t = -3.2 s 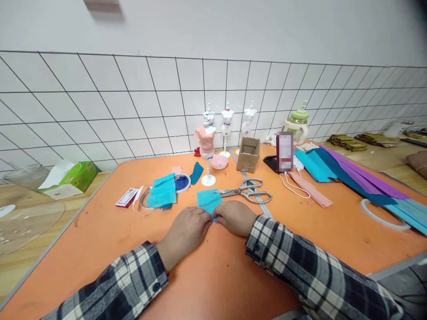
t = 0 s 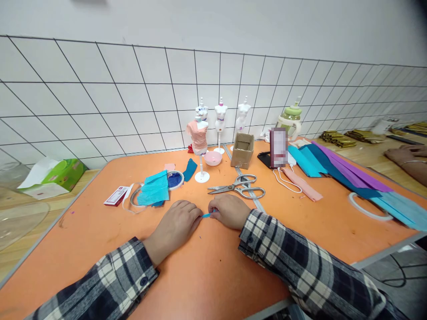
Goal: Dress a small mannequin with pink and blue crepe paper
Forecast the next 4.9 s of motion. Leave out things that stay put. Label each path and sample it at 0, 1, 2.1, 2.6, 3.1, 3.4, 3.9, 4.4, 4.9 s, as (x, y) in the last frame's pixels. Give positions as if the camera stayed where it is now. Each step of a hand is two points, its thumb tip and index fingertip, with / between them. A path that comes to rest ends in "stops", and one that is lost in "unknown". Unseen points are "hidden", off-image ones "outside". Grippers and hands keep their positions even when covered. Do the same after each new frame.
pleated light blue crepe paper piece: (207, 216) (199, 216) (200, 216) (200, 218) (200, 214) (202, 212) (204, 212) (202, 207) (200, 206)
left hand: (200, 217)/(201, 219) (200, 222)/(206, 208) (203, 223)/(205, 226) (201, 225)/(209, 221) (201, 219)/(205, 222) (191, 214)/(194, 214) (201, 222)/(197, 221) (199, 220)/(199, 221) (200, 221)/(199, 224)
right hand: (211, 216)/(212, 214) (204, 217)/(197, 220) (202, 210)/(204, 205) (206, 206)/(202, 200) (202, 216)/(202, 187) (199, 224)/(198, 208) (199, 227)/(207, 219) (207, 221)/(207, 216) (206, 221)/(208, 222)

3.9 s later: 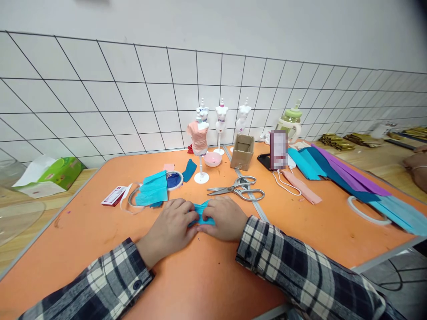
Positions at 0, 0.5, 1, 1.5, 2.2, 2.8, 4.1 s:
right hand: (198, 229)/(206, 221) (206, 222)/(206, 218) (205, 223)/(206, 223) (205, 220)/(206, 223) (207, 218)/(205, 215) (206, 219)/(208, 218) (203, 219)/(205, 220)

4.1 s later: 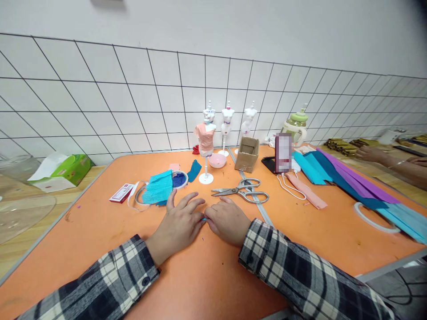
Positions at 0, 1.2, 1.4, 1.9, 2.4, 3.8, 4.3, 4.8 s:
pleated light blue crepe paper piece: (205, 220) (201, 202) (202, 201) (194, 202) (200, 206) (212, 219) stops
thin roll of double-sided tape: (141, 196) (141, 196) (141, 196) (141, 196) (141, 196) hidden (122, 190) (196, 209)
left hand: (203, 218)/(205, 220) (197, 205)/(197, 207) (198, 203)/(198, 205) (194, 202)/(205, 205) (199, 208)/(204, 207) unknown
right hand: (208, 219)/(209, 220) (204, 215)/(208, 218) (204, 212)/(207, 215) (202, 215)/(201, 216) (207, 205)/(203, 206) (218, 201)/(213, 193) (217, 204)/(211, 196) (212, 205)/(207, 195)

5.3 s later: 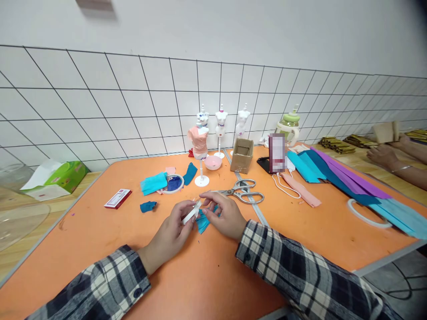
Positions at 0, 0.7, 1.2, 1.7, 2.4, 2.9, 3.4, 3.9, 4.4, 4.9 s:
thin roll of double-sided tape: (191, 213) (191, 218) (191, 218) (188, 218) (192, 215) (192, 217) (193, 209) (187, 198) (185, 200) (181, 203)
left hand: (196, 219)/(194, 206) (198, 222)/(197, 201) (189, 225)/(200, 208) (185, 222)/(191, 196) (195, 224)/(197, 197) (199, 220)/(201, 216) (190, 215)/(197, 209) (188, 212)/(191, 209) (188, 213)/(192, 210) (187, 212)/(191, 205)
right hand: (204, 211)/(199, 202) (201, 215)/(198, 212) (203, 215)/(203, 216) (196, 224)/(194, 212) (195, 224)/(195, 220) (202, 215)/(201, 218) (209, 204)/(210, 208) (210, 202)/(210, 208) (212, 199)/(211, 202) (206, 210)/(199, 204)

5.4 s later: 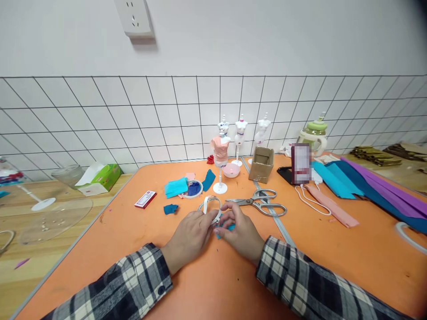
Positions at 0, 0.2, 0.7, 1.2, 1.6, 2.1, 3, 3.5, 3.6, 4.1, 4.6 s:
pleated light blue crepe paper piece: (225, 229) (225, 229) (225, 229) (225, 229) (225, 229) (225, 229) (225, 229) (225, 229) (225, 229) (237, 224) (231, 224)
thin roll of double-sided tape: (211, 210) (210, 211) (209, 208) (210, 208) (209, 210) (208, 221) (209, 223) (196, 205) (189, 203) (179, 212) (173, 212)
left hand: (212, 225)/(217, 217) (212, 224)/(217, 214) (211, 219)/(210, 219) (212, 220)/(212, 219) (210, 218)/(211, 215) (217, 225)/(212, 228) (212, 228)/(214, 234) (203, 212)/(200, 209) (198, 209)/(195, 208) (188, 209)/(183, 207) (234, 236)/(227, 222)
right hand: (215, 231)/(220, 213) (221, 222)/(219, 216) (228, 214)/(226, 219) (226, 210)/(233, 223) (238, 202)/(231, 196) (221, 222)/(221, 220) (223, 228)/(224, 231) (232, 227)/(235, 183) (235, 250)/(230, 189) (240, 238)/(232, 189) (232, 232)/(230, 188)

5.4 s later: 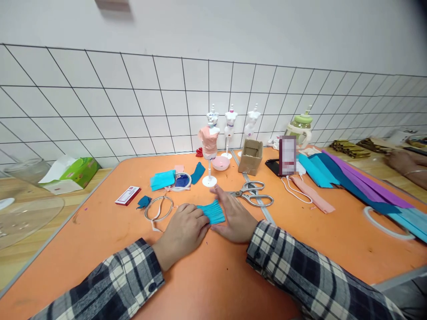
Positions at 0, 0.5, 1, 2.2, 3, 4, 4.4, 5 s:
right hand: (215, 224)/(215, 185) (236, 191)/(229, 190) (234, 196)/(230, 196) (244, 191)/(242, 192) (246, 188)/(245, 187) (247, 188)/(244, 185) (245, 192)/(244, 185) (246, 189)/(243, 192)

